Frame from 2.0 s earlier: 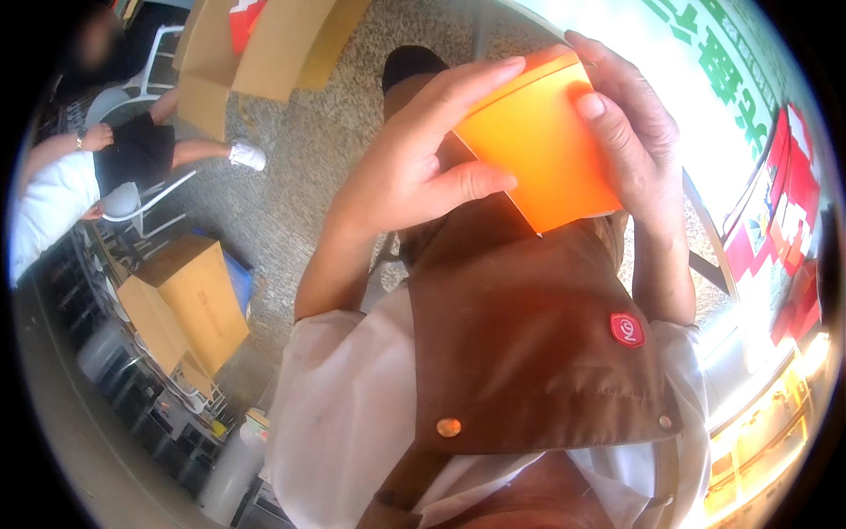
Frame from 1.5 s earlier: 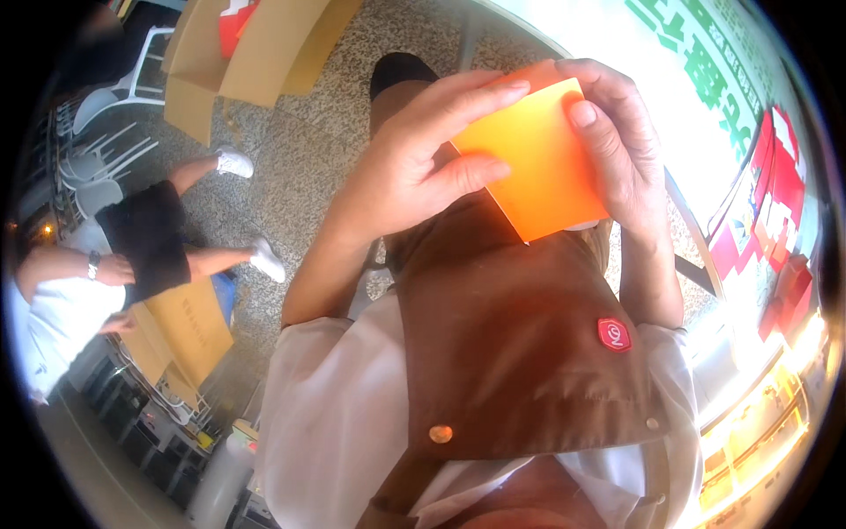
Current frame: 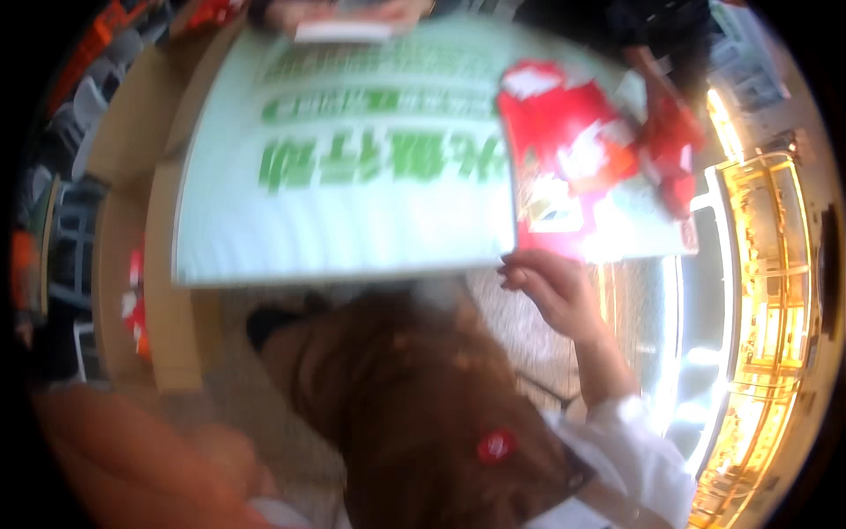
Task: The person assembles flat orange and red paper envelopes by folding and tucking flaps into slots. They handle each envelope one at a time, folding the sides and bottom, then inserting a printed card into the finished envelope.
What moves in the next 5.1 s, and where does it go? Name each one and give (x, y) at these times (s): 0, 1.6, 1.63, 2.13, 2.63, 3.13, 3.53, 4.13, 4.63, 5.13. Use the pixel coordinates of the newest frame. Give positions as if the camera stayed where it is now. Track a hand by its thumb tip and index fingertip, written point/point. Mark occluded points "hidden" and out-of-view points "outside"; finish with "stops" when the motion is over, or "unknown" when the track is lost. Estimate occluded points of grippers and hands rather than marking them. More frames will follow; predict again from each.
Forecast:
small plain red paper box: (553, 116) (504, 115) (498, 120) (424, 175) (363, 208) (349, 253) (330, 267) (340, 275) (309, 206) (251, 182)
left hand: (177, 499)/(141, 416) (399, 236)/(389, 205) (398, 229)/(385, 196) (375, 220)/(386, 214) (351, 253)/(326, 208) (374, 281)/(318, 203) (336, 285)/(338, 254) (293, 274)/(308, 251) (275, 216)/(211, 164) (186, 222)/(130, 152)
right hand: (516, 273)/(509, 259) (556, 143)/(545, 154) (544, 156)/(533, 164) (482, 195)/(472, 176) (385, 239)/(408, 161) (356, 281)/(372, 172) (379, 243)/(376, 184) (365, 227)/(365, 198) (316, 190)/(330, 104) (266, 118)/(277, 18)

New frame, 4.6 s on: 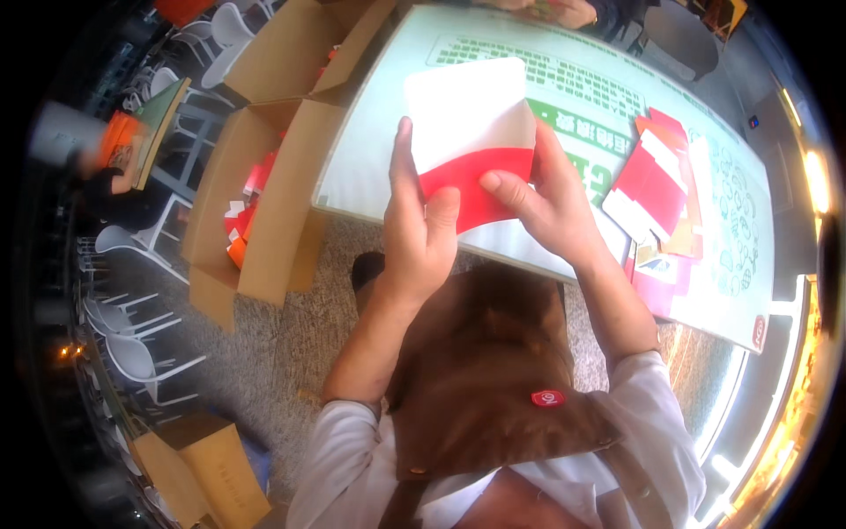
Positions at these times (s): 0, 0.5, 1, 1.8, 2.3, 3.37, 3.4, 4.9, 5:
small plain red paper box: (476, 188) (453, 155) (437, 172) (436, 201) (436, 212) (440, 254) (440, 257) stops
left hand: (452, 185)/(403, 124) (400, 164)/(349, 89) (399, 170)/(337, 99) (376, 178)/(352, 147) (377, 187)/(362, 158) (400, 214)/(360, 142) (400, 215)/(359, 143) (403, 226)/(389, 182) (401, 226)/(388, 187)
right hand: (486, 177)/(509, 112) (488, 117)/(497, 38) (458, 107)/(457, 70) (448, 124)/(450, 90) (480, 113)/(450, 56) (457, 147)/(438, 138) (457, 149)/(437, 143) (433, 152)/(429, 177) (430, 159)/(426, 174)

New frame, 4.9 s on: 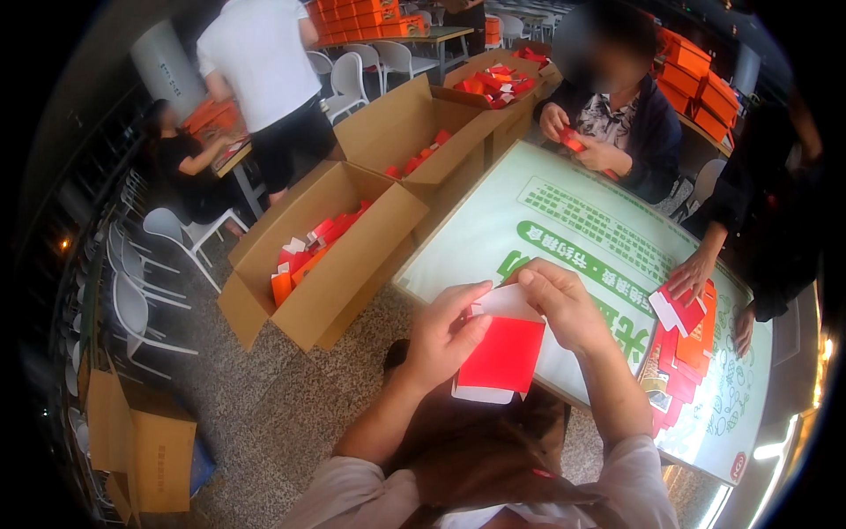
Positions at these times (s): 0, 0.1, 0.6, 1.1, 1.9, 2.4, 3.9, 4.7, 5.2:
small plain red paper box: (500, 352) (496, 351) (498, 321) (459, 377) (468, 372) (447, 397) (429, 405) (438, 410) (442, 409)
left hand: (482, 320)/(486, 285) (479, 320)/(483, 288) (485, 295)/(479, 258) (445, 349)/(436, 323) (456, 336)/(455, 312) (426, 366)/(423, 346) (387, 375)/(395, 368) (418, 392)/(413, 374) (410, 378)/(418, 369)
right hand: (525, 274)/(512, 290) (519, 278)/(510, 288) (510, 271)/(498, 269) (454, 325)/(440, 323) (470, 336)/(451, 319) (451, 355)/(436, 351) (441, 366)/(428, 352) (451, 368)/(443, 365) (451, 367)/(447, 360)

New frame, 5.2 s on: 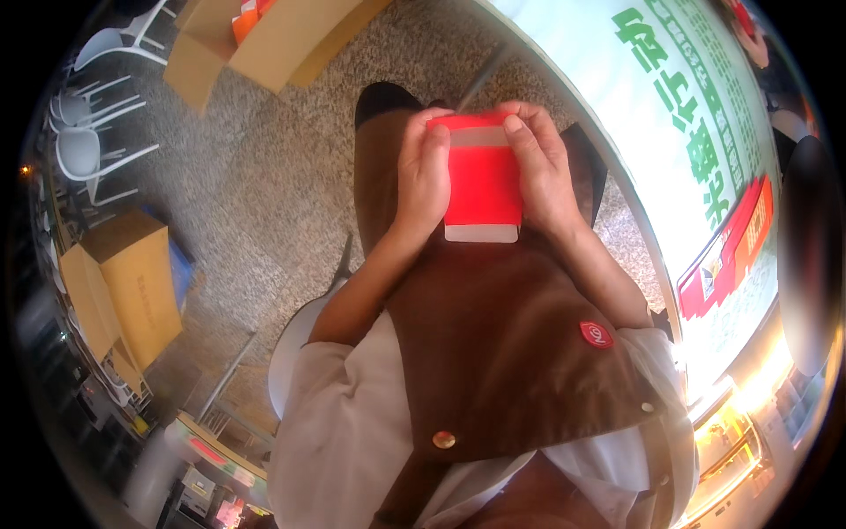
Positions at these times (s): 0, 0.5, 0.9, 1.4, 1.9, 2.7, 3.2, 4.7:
small plain red paper box: (481, 183) (505, 154) (520, 201) (528, 225) (524, 212) (514, 210) (518, 205) (534, 202)
left hand: (440, 127)/(449, 113) (451, 104)/(450, 72) (453, 116)/(492, 86) (496, 169)/(534, 130) (478, 161)/(518, 126) (475, 145)/(523, 112) (481, 141)/(526, 113) (480, 144)/(508, 120)
right hand: (510, 123)/(501, 111) (534, 143)/(547, 85) (547, 178)/(546, 125) (570, 182)/(578, 118) (559, 185)/(567, 120) (557, 171)/(561, 117) (562, 158)/(562, 112) (579, 143)/(567, 125)

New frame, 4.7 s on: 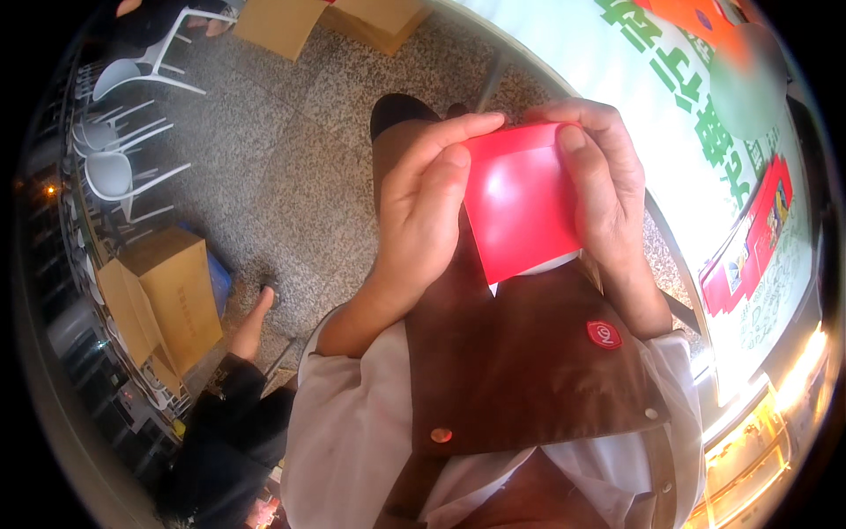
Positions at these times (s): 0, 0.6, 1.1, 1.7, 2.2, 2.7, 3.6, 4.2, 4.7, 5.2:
small plain red paper box: (521, 201) (536, 185) (538, 202) (538, 200) (534, 202) (532, 193) (522, 138) outside hidden hidden
left hand: (460, 151)/(488, 123) (522, 180)/(482, 91) (536, 208)/(517, 94) (544, 210)/(512, 76) (541, 197)/(515, 79) (505, 166)/(500, 97) (480, 148)/(455, 86) outside (628, 72)/(628, 44) (641, 105)/(647, 81)
right hand: (563, 136)/(549, 119) (581, 123)/(579, 106) (564, 134)/(544, 125) (582, 142)/(541, 113) (588, 161)/(543, 118) (602, 162)/(580, 98) (588, 107)/(584, 62) (658, 90)/(664, 71) (706, 118)/(721, 108) (748, 229)/(765, 243)

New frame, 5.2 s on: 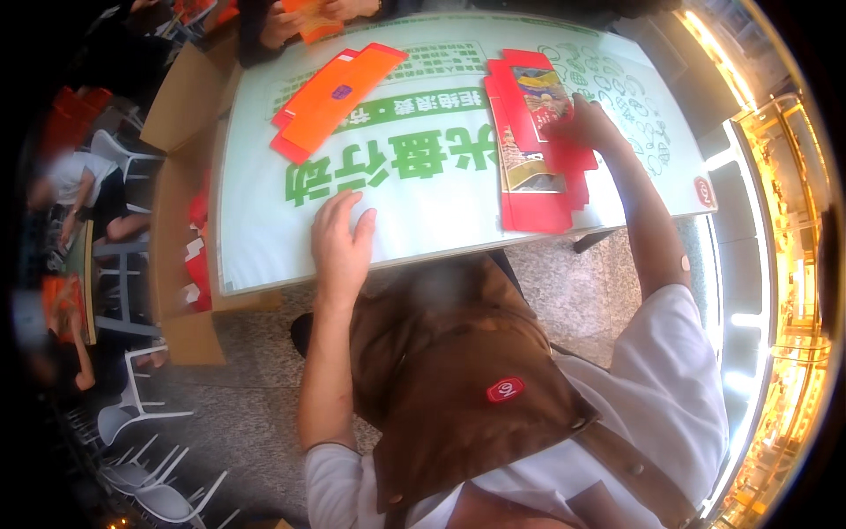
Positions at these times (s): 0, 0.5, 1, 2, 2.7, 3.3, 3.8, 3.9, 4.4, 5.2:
long red box with printed picture: (535, 108) (529, 66) (313, 166) (256, 251) (280, 247) (364, 347) (374, 345) (369, 342) (361, 349) (374, 349)
left hand: (370, 214)/(357, 197) (361, 216)/(350, 199) (308, 235)/(274, 217) (256, 312)/(243, 293) (292, 302)/(288, 278) (333, 353)/(318, 334) (341, 345)/(341, 342) (337, 343)/(337, 342) (328, 338)/(329, 340) (351, 338)/(349, 328)
right hand: (547, 128)/(573, 107) (559, 75)/(552, 71) (356, 208)/(354, 159) (295, 227)/(270, 162) (324, 202)/(325, 154) (389, 319)/(365, 284) (413, 319)/(402, 304) (405, 310)/(394, 298) (403, 314)/(391, 279) (405, 320)/(401, 320)

